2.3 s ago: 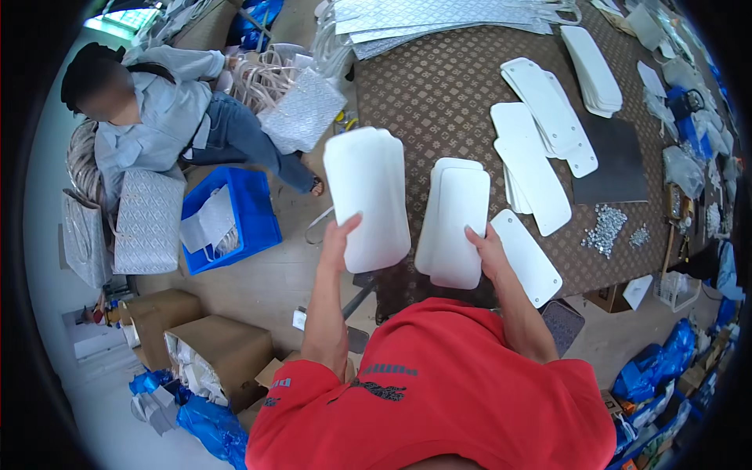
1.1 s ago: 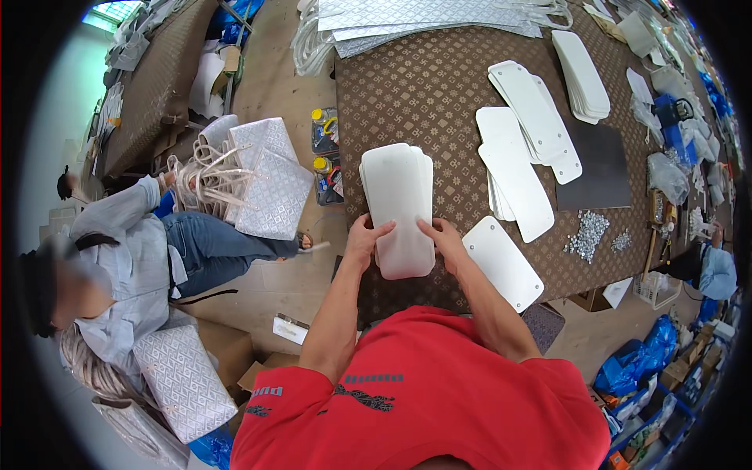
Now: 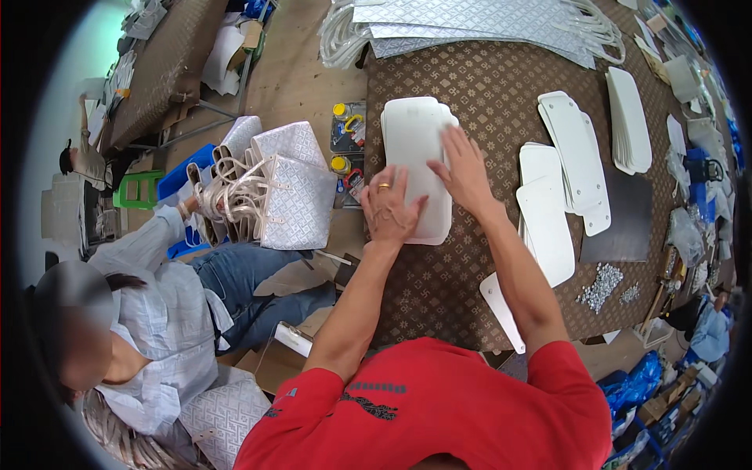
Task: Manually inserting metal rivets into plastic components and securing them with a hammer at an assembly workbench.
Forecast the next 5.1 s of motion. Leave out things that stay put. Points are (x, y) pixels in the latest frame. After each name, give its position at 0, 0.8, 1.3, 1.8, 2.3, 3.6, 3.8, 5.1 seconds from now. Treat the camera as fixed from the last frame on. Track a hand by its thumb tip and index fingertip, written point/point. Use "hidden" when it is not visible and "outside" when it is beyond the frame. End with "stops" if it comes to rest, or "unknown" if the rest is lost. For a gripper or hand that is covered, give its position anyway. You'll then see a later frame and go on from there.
thick stack of white panels: (419, 168) (426, 180) (433, 156) stops
white panel with four rivets: (501, 311) (501, 311) (501, 311) (501, 311) (492, 282) (554, 155) stops
loose stack of white panels: (544, 214) (544, 214) (544, 214) (544, 214) (544, 214) (510, 201) (493, 190) (453, 211)
left hand: (420, 195)/(396, 168) (431, 217)/(410, 187) (471, 277)/(487, 249) (405, 180)/(428, 168) (447, 285)/(427, 269) (484, 197)/(471, 201) (460, 187)/(449, 184) (584, 231)/(602, 214)
right hand: (432, 161)/(445, 131) (453, 181)/(457, 156) (514, 278)/(483, 244) (483, 310)/(488, 302) (488, 295)/(501, 280) (490, 212)/(506, 213) (479, 211)/(480, 206) (602, 258)/(620, 221)

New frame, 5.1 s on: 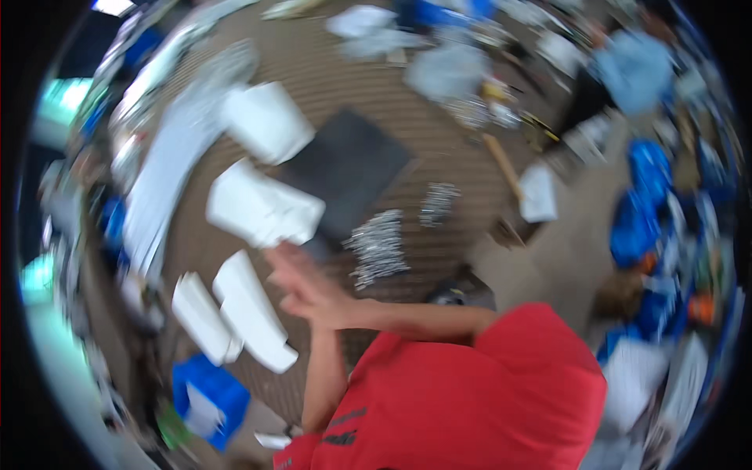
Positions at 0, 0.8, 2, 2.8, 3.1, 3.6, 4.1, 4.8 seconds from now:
single white rounded panel: hidden hidden hidden (270, 356) (276, 381) (400, 366) (423, 304) (422, 311)
left hand: (280, 282)/(279, 251) (203, 257)/(199, 218) (397, 298)/(357, 288) (299, 359)/(285, 369) (291, 416)/(290, 414) (364, 402)/(353, 401) (412, 301)/(407, 295) (412, 309)/(407, 303)
right hand: (280, 302)/(265, 259) (254, 347)/(218, 284) (413, 241)/(406, 228) (431, 186)/(429, 179) (436, 178)/(433, 176) (417, 182)/(413, 182) (442, 221)/(439, 217) (415, 295)/(413, 293)

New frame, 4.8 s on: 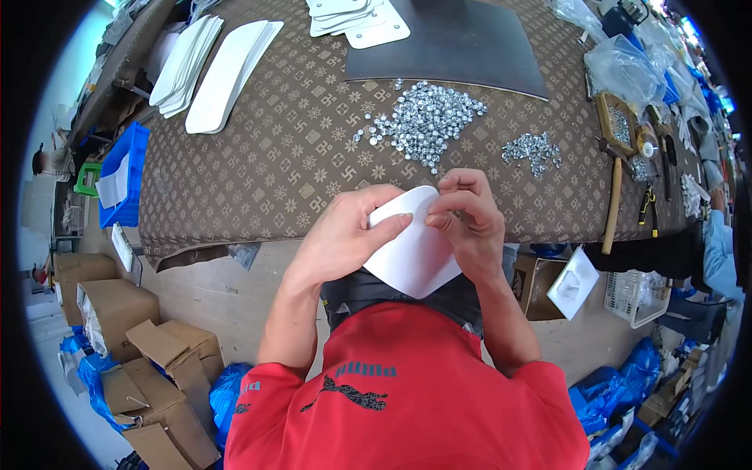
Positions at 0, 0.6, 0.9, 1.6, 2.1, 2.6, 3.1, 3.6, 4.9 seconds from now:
single white rounded panel: (414, 242) (428, 228) (383, 217) (382, 230) (417, 236) (421, 239) (425, 251) (429, 253) (370, 214)
left hand: (410, 219)/(411, 210) (405, 206)/(406, 199) (360, 193)/(357, 190) (369, 201)/(367, 195) (416, 213)/(411, 199) (433, 227)/(430, 203) (417, 250)/(415, 241) (420, 245)/(408, 232) (311, 184)/(290, 158)
right hand: (431, 212)/(435, 204) (448, 190)/(451, 175) (507, 161)/(507, 155) (510, 151)/(515, 145) (476, 190)/(479, 185) (439, 220)/(442, 210) (476, 157)/(479, 150) (422, 230)/(416, 227) (559, 168)/(563, 165)

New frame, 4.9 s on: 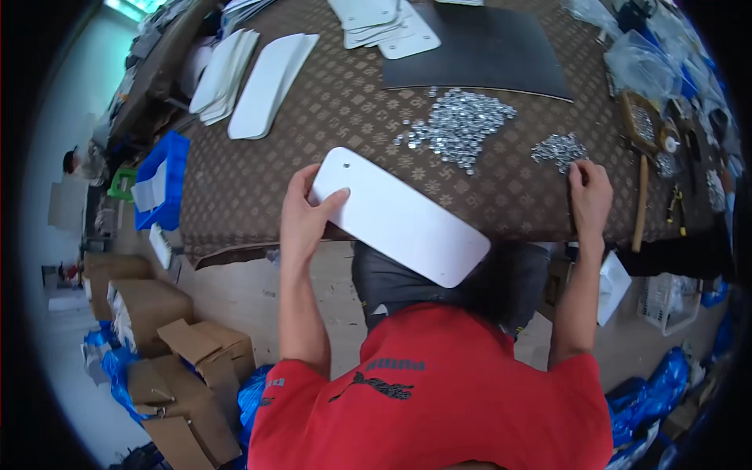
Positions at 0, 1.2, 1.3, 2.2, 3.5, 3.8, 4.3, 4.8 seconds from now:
single white rounded panel: (397, 217) (447, 266) (449, 264) (295, 193) (407, 246) (418, 245) (424, 249) (447, 254)
left hand: (341, 190)/(320, 166) (411, 230)/(399, 220) (416, 238)/(405, 225) (235, 211)/(225, 204) (426, 223)/(414, 206) (433, 231)/(425, 207) (408, 243)/(409, 230) (407, 242)/(412, 243)
right hand: (576, 168)/(580, 164) (432, 228)/(427, 218) (432, 240)/(426, 226) (556, 159)/(560, 156) (435, 211)/(436, 208) (434, 218)/(438, 210) (474, 178)/(475, 169) (445, 221)/(442, 219)

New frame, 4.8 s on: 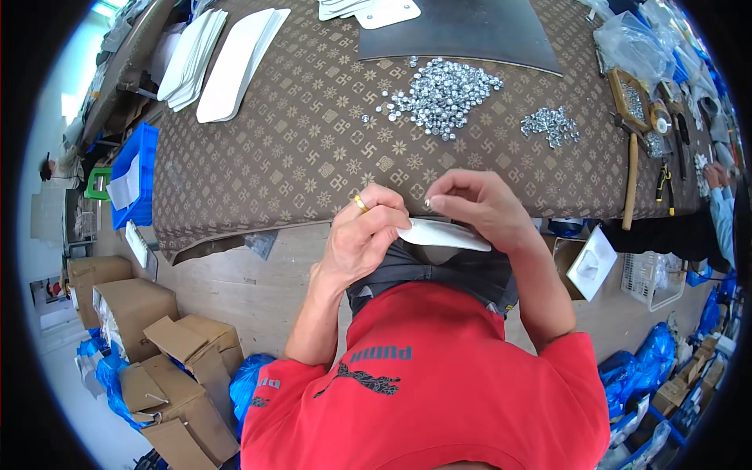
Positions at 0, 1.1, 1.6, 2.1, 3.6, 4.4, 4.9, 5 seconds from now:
single white rounded panel: (441, 235) (400, 221) (426, 234) (433, 233) (449, 254) (453, 265) (305, 174) (274, 201)
left hand: (397, 223)/(403, 224) (327, 178)/(315, 158) (393, 202)/(391, 189) (418, 207)/(418, 192) (412, 230)/(410, 227) (424, 230)/(438, 213) (223, 197)/(224, 194) (210, 226)/(204, 220)
right hand: (438, 199)/(434, 197) (553, 142)/(556, 141) (466, 189)/(466, 185) (441, 200)/(444, 190) (436, 223)/(428, 219) (429, 221)/(423, 220) (546, 159)/(552, 153) (541, 161)/(547, 154)

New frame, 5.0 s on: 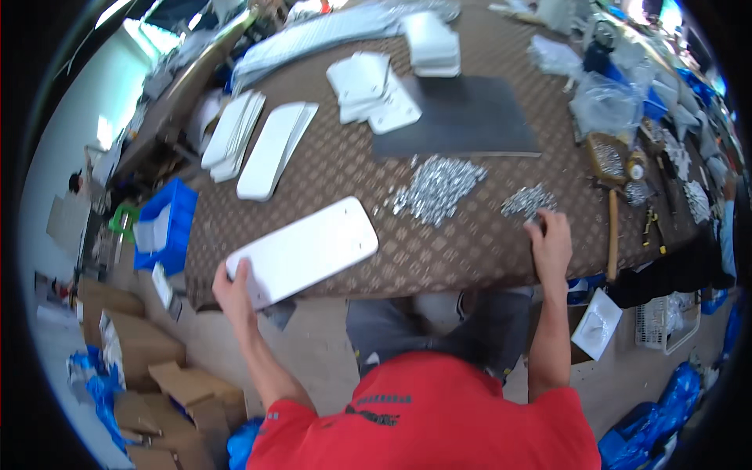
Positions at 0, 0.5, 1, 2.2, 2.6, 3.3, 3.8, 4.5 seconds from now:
single white rounded panel: (303, 251) (318, 239) (335, 206) (401, 45) stops
small pile of metal rivet posts: (528, 201) (528, 201) (528, 201) (528, 201) (543, 172) (569, 174) (551, 155) (601, 129)
large pile of silver rivet caps: (437, 188) (437, 188) (437, 188) (458, 158) (468, 144) stops
left hand: (245, 261)/(240, 255) (335, 218)/(324, 200) (319, 215)/(304, 198) (440, 196)/(432, 134) (507, 214)/(515, 160) (551, 193)/(555, 175) (545, 164)/(538, 157) (601, 131)/(591, 128)
right hand: (535, 223)/(541, 216) (556, 204)/(560, 196) (379, 197)/(375, 196) (471, 152)/(477, 141) (556, 175)/(565, 160) (590, 186)/(579, 174) (583, 185)/(576, 180) (569, 193)/(565, 190)

